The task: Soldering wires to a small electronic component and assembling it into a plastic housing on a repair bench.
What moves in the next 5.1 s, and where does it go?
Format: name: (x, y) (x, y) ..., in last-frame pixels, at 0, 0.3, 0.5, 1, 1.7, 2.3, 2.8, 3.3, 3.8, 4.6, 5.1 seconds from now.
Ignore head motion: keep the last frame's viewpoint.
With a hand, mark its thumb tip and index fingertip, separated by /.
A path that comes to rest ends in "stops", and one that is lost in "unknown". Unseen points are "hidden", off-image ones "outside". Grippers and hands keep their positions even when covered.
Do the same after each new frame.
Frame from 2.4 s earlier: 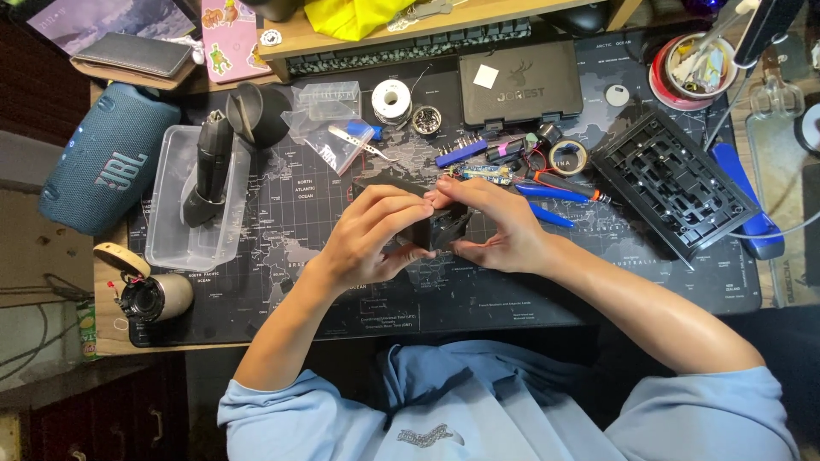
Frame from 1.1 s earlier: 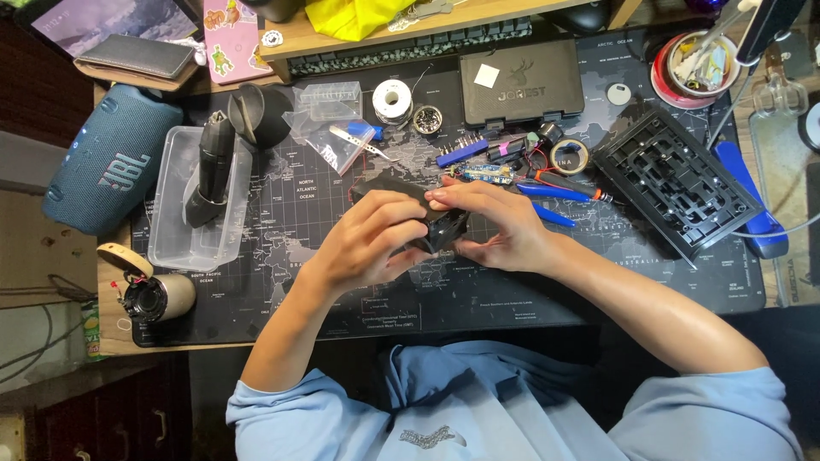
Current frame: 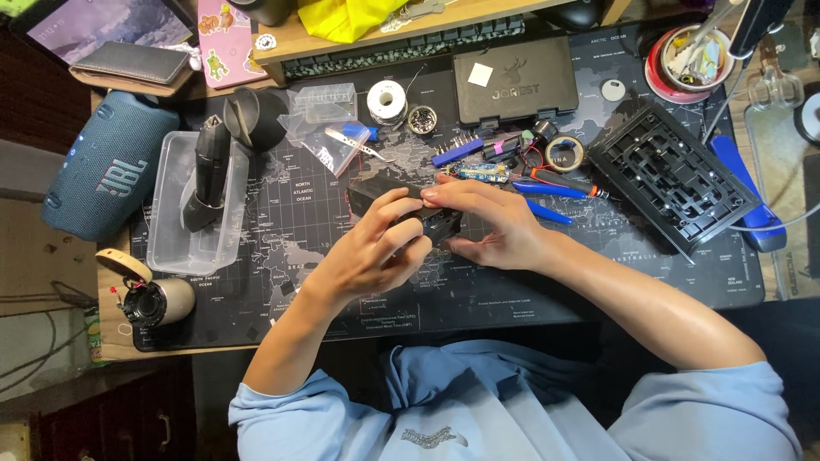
black rectangular plastic housing: (410, 210) (413, 210) (416, 207) (424, 204) (425, 194) (425, 192) (419, 191) (420, 188) (412, 187) (415, 181) (418, 173)
flat black cover strip: hidden hidden hidden (398, 221) (397, 201) (398, 195) (397, 194) (400, 196) (401, 168) (316, 93) (252, 95)
left hand: (426, 239)/(423, 244) (424, 243)/(409, 246) (418, 234)/(414, 228) (392, 217)/(402, 196) (371, 215)/(386, 180) (363, 211)/(378, 172) (352, 215)/(370, 174) (347, 211)/(364, 169) (351, 186)/(367, 168) (305, 143)/(316, 140) (221, 129)/(238, 117)
right hand: (440, 235)/(430, 199) (439, 233)/(432, 194) (443, 227)/(434, 188) (452, 215)/(439, 178) (453, 206)/(445, 166) (453, 207)/(444, 168) (454, 208)/(445, 167) (460, 201)/(449, 162) (461, 196)/(451, 162) (461, 199)/(454, 164) (468, 191)/(457, 150)

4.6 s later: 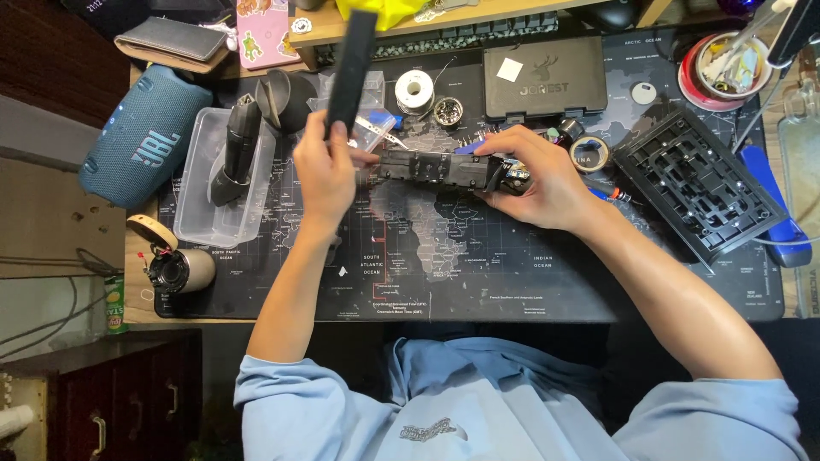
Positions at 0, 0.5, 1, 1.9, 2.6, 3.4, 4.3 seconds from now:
black rectangular plastic housing: (439, 169) (442, 161) (480, 167) (442, 208) (443, 209) (450, 209) (442, 203)
flat black cover strip: (351, 74) (291, 71) (335, 155) stops
left hand: (335, 124)/(345, 122) (257, 104)/(273, 93) (313, 125)/(297, 112) (442, 232)/(439, 182) (443, 234)/(442, 184) (453, 229)/(446, 185) (444, 224)/(438, 180)
right hand: (483, 190)/(479, 154) (491, 183)/(484, 141) (480, 185)/(510, 112) (455, 229)/(466, 186) (459, 228)/(469, 190) (471, 224)/(469, 186) (490, 205)/(473, 185)

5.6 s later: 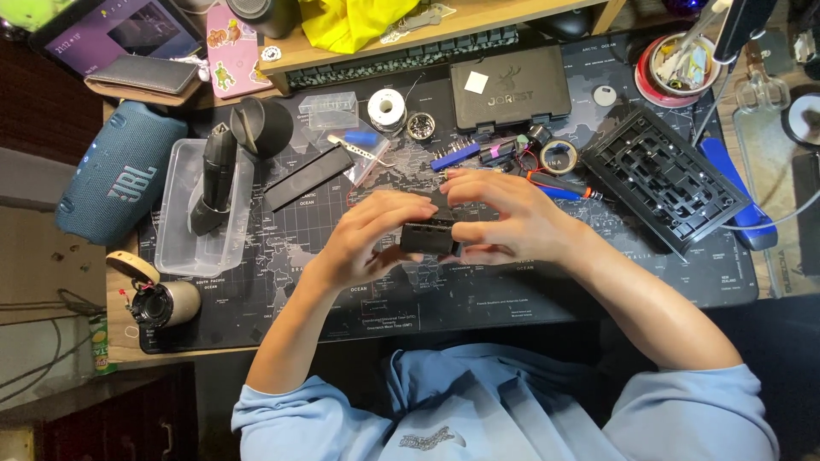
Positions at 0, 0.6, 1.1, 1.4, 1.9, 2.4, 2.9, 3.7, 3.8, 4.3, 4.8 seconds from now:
black rectangular plastic housing: (429, 237) (431, 241) (432, 242) (432, 241) (413, 221) (411, 206) (407, 196) (406, 188) (406, 187) stops
flexible black cover strip: hidden hidden hidden hidden (440, 226) (439, 207) (435, 196) (433, 186) (433, 185) (432, 184) (429, 180)
left hand: (427, 256)/(433, 213) (429, 263)/(435, 216) (429, 263)/(438, 217) (424, 260)/(435, 214) (410, 242)/(413, 193) (407, 227)/(402, 179) (403, 216)/(393, 170) (403, 205)/(391, 161) (403, 204)/(391, 160) (402, 201)/(390, 156) (398, 196)/(387, 152)
right hand: (452, 254)/(457, 236) (446, 262)/(458, 231) (445, 267)/(456, 245) (442, 267)/(458, 245) (437, 236)/(440, 200) (433, 223)/(434, 187) (435, 218)/(428, 176) (437, 214)/(425, 167) (436, 215)/(424, 167) (436, 217)/(419, 166) (435, 221)/(418, 168)

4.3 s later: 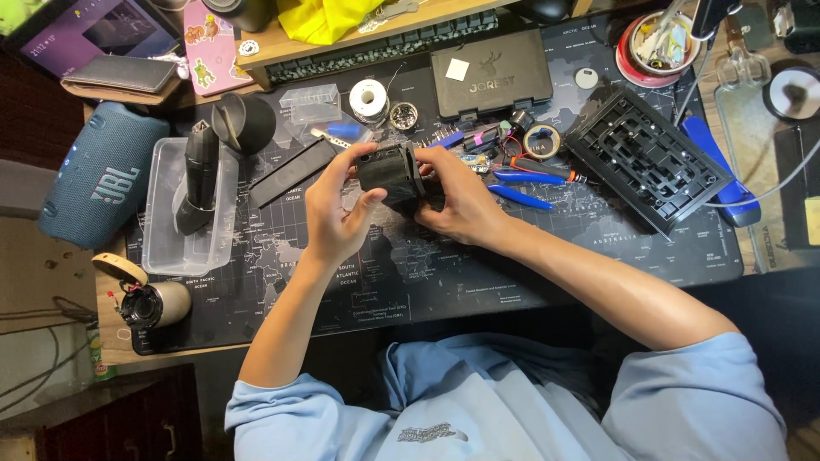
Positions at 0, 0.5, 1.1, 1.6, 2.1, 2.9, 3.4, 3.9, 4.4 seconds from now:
black rectangular plastic housing: (388, 174) (385, 170) (377, 152) (407, 126) (407, 130) (401, 141) (402, 142) (399, 142) (394, 135)
flexible black cover strip: (415, 173) (412, 169) (405, 154) (433, 130) (434, 128) (425, 136) stops
left hand: (383, 190)/(370, 145) (378, 185)/(366, 141) (384, 153)/(345, 102) (420, 156)/(387, 104) (428, 163)/(393, 119) (413, 156)/(392, 117) (412, 153)/(392, 119) (406, 152)/(388, 118) (402, 153)/(386, 116)
right hand: (421, 206)/(401, 155) (421, 211)/(401, 157) (419, 204)/(402, 141) (438, 185)/(428, 130) (437, 179)/(431, 141) (427, 181)/(419, 139) (425, 190)/(416, 142) (427, 190)/(411, 140) (435, 186)/(419, 135)

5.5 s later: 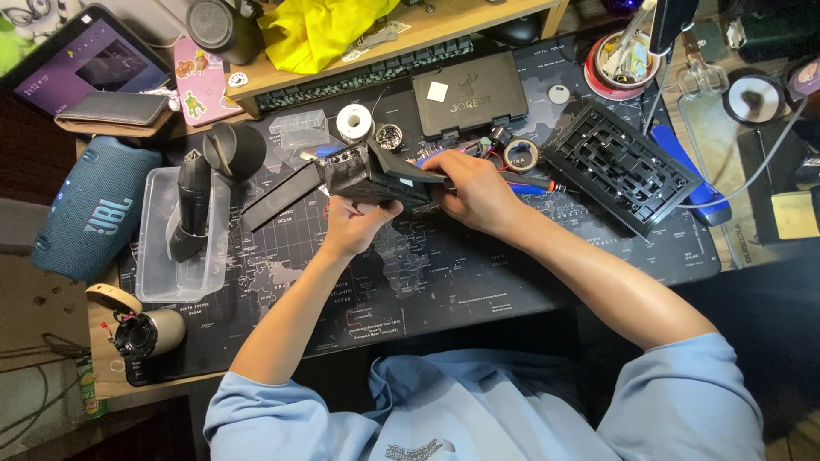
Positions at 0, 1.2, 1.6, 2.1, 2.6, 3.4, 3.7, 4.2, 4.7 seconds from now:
black rectangular plastic housing: (369, 177) (419, 218) (414, 215) (403, 206) (400, 206) (382, 182) (364, 155) (367, 180) (374, 193)
flexible black cover strip: (410, 172) (441, 210) (439, 212) (429, 211) (425, 207) (465, 228) (457, 282) stops
left hand: (402, 208)/(387, 169) (417, 220)/(425, 228) (401, 215)/(419, 222) (387, 209)/(409, 209) (399, 211)/(408, 212) (393, 192)/(377, 171) (376, 183)/(368, 148) (354, 179)/(375, 164) (351, 175)/(397, 177)
right hand: (437, 190)/(423, 171) (431, 176)/(436, 157) (441, 181)/(430, 180) (435, 210)/(424, 207) (427, 239)/(422, 222) (463, 231)/(463, 210) (446, 279)/(440, 263) (521, 117)/(497, 85) (506, 121)/(493, 95)

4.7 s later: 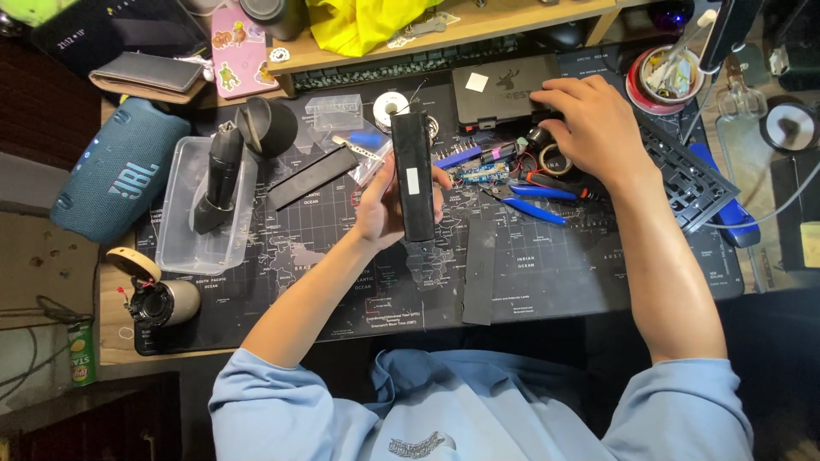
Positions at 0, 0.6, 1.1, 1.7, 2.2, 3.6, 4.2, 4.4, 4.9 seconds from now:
black rectangular plastic housing: (414, 177) (416, 186) (425, 208) (435, 216) (436, 216) (449, 197) (442, 200) (432, 201) (444, 203)
left hand: (393, 156)/(438, 164) (397, 163)/(445, 156) (407, 179)/(463, 189) (421, 186)/(466, 207) (421, 188)/(464, 209) (456, 215)/(440, 182) (455, 215)/(425, 184) (440, 222)/(418, 187) (456, 178)/(437, 169)
right hand: (546, 120)/(537, 93) (557, 85)/(562, 66) (505, 132)/(511, 98) (462, 188)/(459, 151) (463, 191)/(462, 156) (485, 195)/(480, 156) (546, 131)/(550, 77) (547, 128)/(550, 80) (578, 84)/(592, 47)

